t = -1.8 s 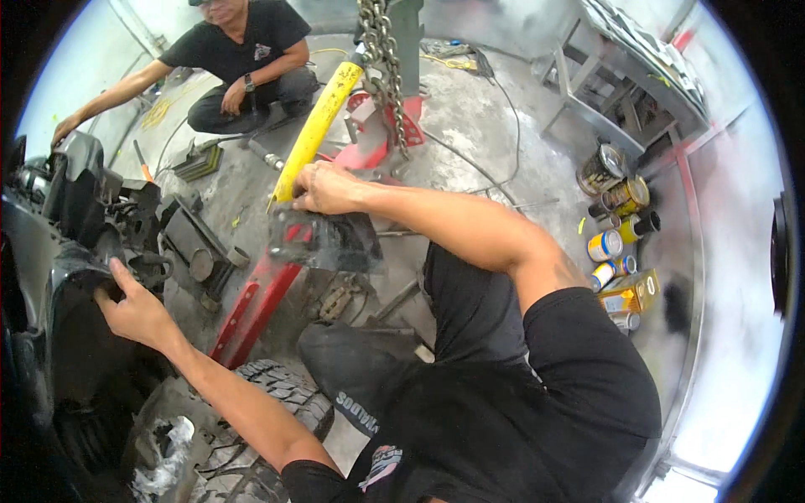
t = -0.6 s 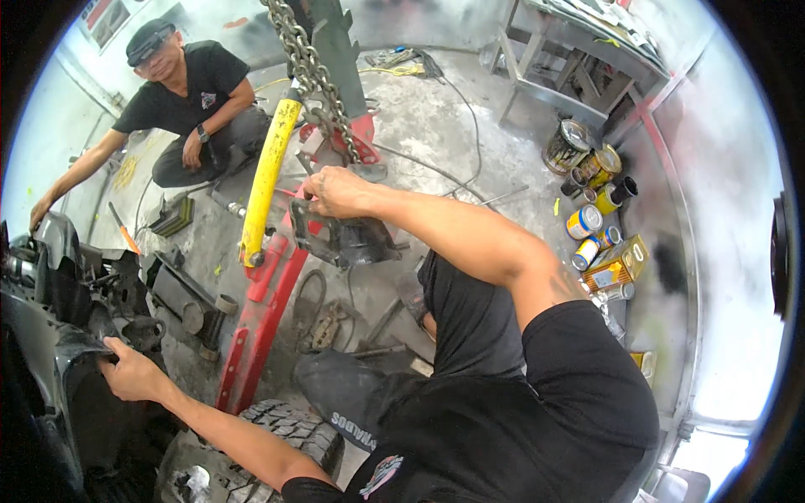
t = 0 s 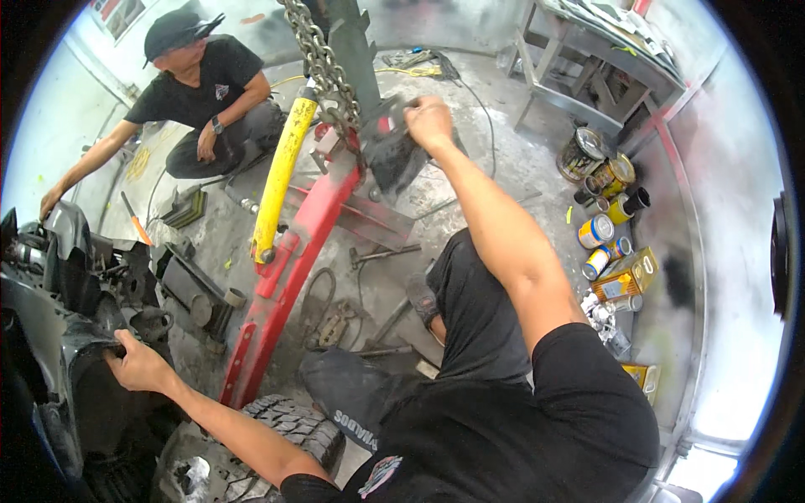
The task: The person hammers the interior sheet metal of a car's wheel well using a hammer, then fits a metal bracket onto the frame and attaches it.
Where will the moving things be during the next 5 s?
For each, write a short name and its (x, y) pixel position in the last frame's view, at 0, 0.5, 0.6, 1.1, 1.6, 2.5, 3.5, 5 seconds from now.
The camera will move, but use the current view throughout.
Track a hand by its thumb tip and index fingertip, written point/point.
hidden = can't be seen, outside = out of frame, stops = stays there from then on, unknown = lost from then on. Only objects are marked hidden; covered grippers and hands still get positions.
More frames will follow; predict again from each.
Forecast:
black slotted metal tray bracket: (392, 145) (407, 116) (402, 116) (405, 117) (406, 108) (348, 217) (352, 219) (359, 217)
right hand: (404, 111)/(407, 108) (430, 97)/(431, 94) (424, 96)/(425, 92) (424, 100)/(425, 95) (417, 105)/(415, 103) (328, 175)/(321, 173) (335, 182)/(325, 182) (344, 184)/(336, 182)

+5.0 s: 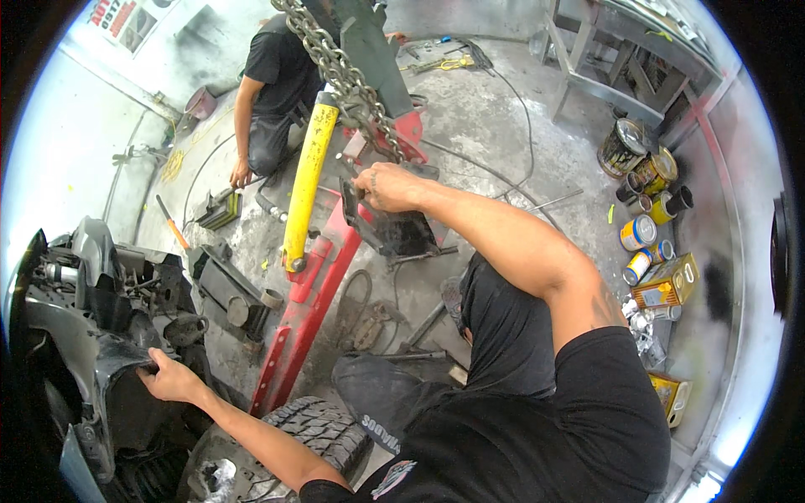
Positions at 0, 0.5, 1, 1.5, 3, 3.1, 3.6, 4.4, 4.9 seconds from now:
black slotted metal tray bracket: (389, 226) (393, 222) (388, 219) (305, 253) (247, 388) (247, 390) (304, 365) (411, 314) (411, 314)
small silver metal bracket: hidden hidden hidden hidden (259, 205) (260, 262) (292, 315) (293, 321) (279, 352)
left hand: (149, 345)/(144, 352) (149, 344)/(142, 350) (149, 345)/(147, 354) (301, 324)/(291, 301) (280, 438)/(272, 438) (280, 434)/(272, 435) (319, 392)/(310, 388) (335, 336)/(323, 330) (274, 353)/(264, 346)
right hand: (372, 193)/(363, 191) (375, 190)/(368, 189) (376, 185)/(369, 184) (311, 216)/(302, 206) (243, 195)/(236, 203) (240, 250)/(244, 259) (279, 311)/(282, 318) (293, 318)/(274, 314) (279, 349)/(239, 331)

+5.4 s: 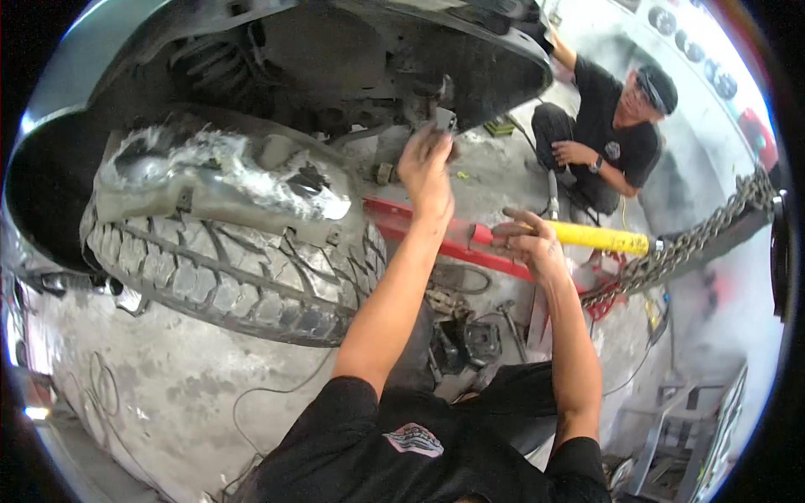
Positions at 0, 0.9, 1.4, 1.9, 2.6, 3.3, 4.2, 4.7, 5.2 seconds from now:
small silver metal bracket: (444, 121) (467, 72) (457, 83) (457, 80) (452, 79) hidden (460, 70) (466, 70) (457, 69)
left hand: (450, 134)/(446, 125) (470, 72)/(466, 61) (461, 62)/(456, 58) (459, 64)/(456, 59) (452, 60)/(453, 68) (437, 58)/(446, 53) (463, 52)/(457, 67) stops
right hand: (516, 237)/(506, 209) (548, 260)/(534, 238) (535, 259)/(524, 240) (540, 258)/(529, 235) (543, 256)/(532, 232) (532, 252)/(522, 232) (539, 255)/(527, 234) (544, 258)/(529, 235) (546, 257)/(531, 235)

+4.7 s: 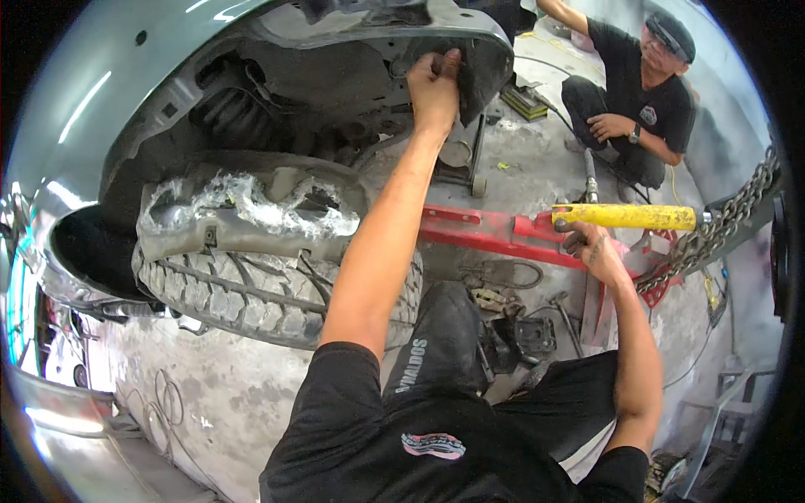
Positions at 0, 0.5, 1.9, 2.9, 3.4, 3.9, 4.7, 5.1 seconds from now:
small silver metal bracket: (458, 65) (449, 66) (478, 206) (464, 107) (469, 104) (446, 109) (418, 106) (425, 111)
left hand: (454, 48)/(455, 69) (450, 49)/(453, 66) (485, 200)/(483, 186) (463, 98)/(463, 96) (471, 95)/(474, 97) (439, 98)/(438, 96) (412, 95)/(421, 92) (419, 94)/(428, 93)
right hand: (584, 249)/(565, 226) (586, 247)/(567, 225) (489, 187)/(486, 167) (587, 244)/(582, 237) (579, 261)/(573, 245) (543, 258)/(544, 245) (545, 249)/(549, 238) (553, 250)/(553, 239)

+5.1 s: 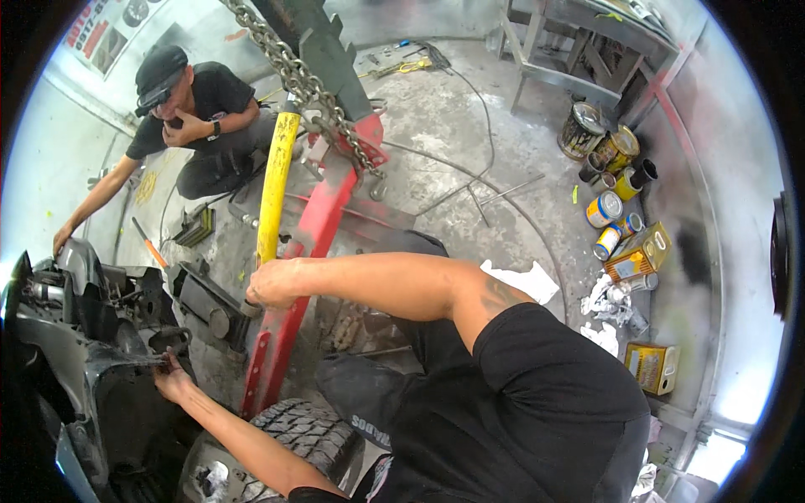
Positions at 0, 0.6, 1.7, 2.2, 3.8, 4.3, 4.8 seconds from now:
left hand: (150, 366)/(152, 355) (152, 364)/(152, 361) (157, 372)/(152, 370) (150, 361)/(152, 359) (113, 384)/(111, 376) (124, 371)/(115, 366) (118, 370)/(116, 360)

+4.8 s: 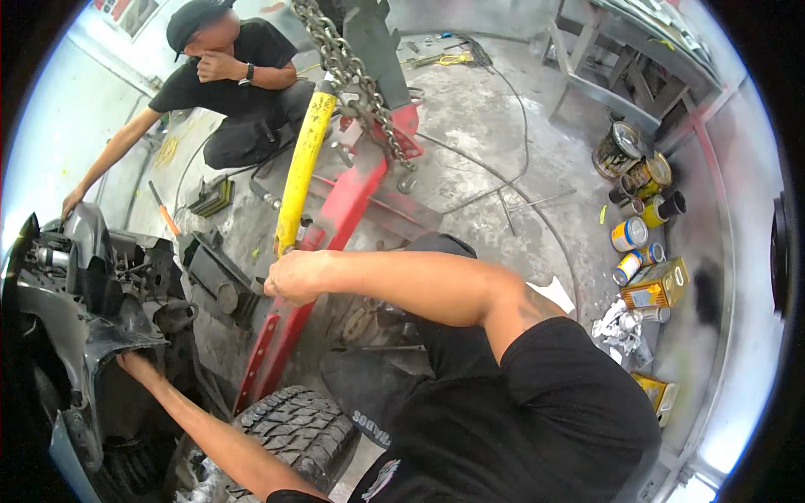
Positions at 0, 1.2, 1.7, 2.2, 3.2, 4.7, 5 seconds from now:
small silver metal bracket: hidden hidden (139, 336) (137, 333) (134, 327) (128, 323) (129, 318)
left hand: (122, 333)/(121, 323) (125, 344)/(124, 332) (131, 333)/(124, 329) (127, 335)/(121, 332) (120, 324)/(124, 324) (115, 321)/(127, 323) (119, 317)/(131, 319)

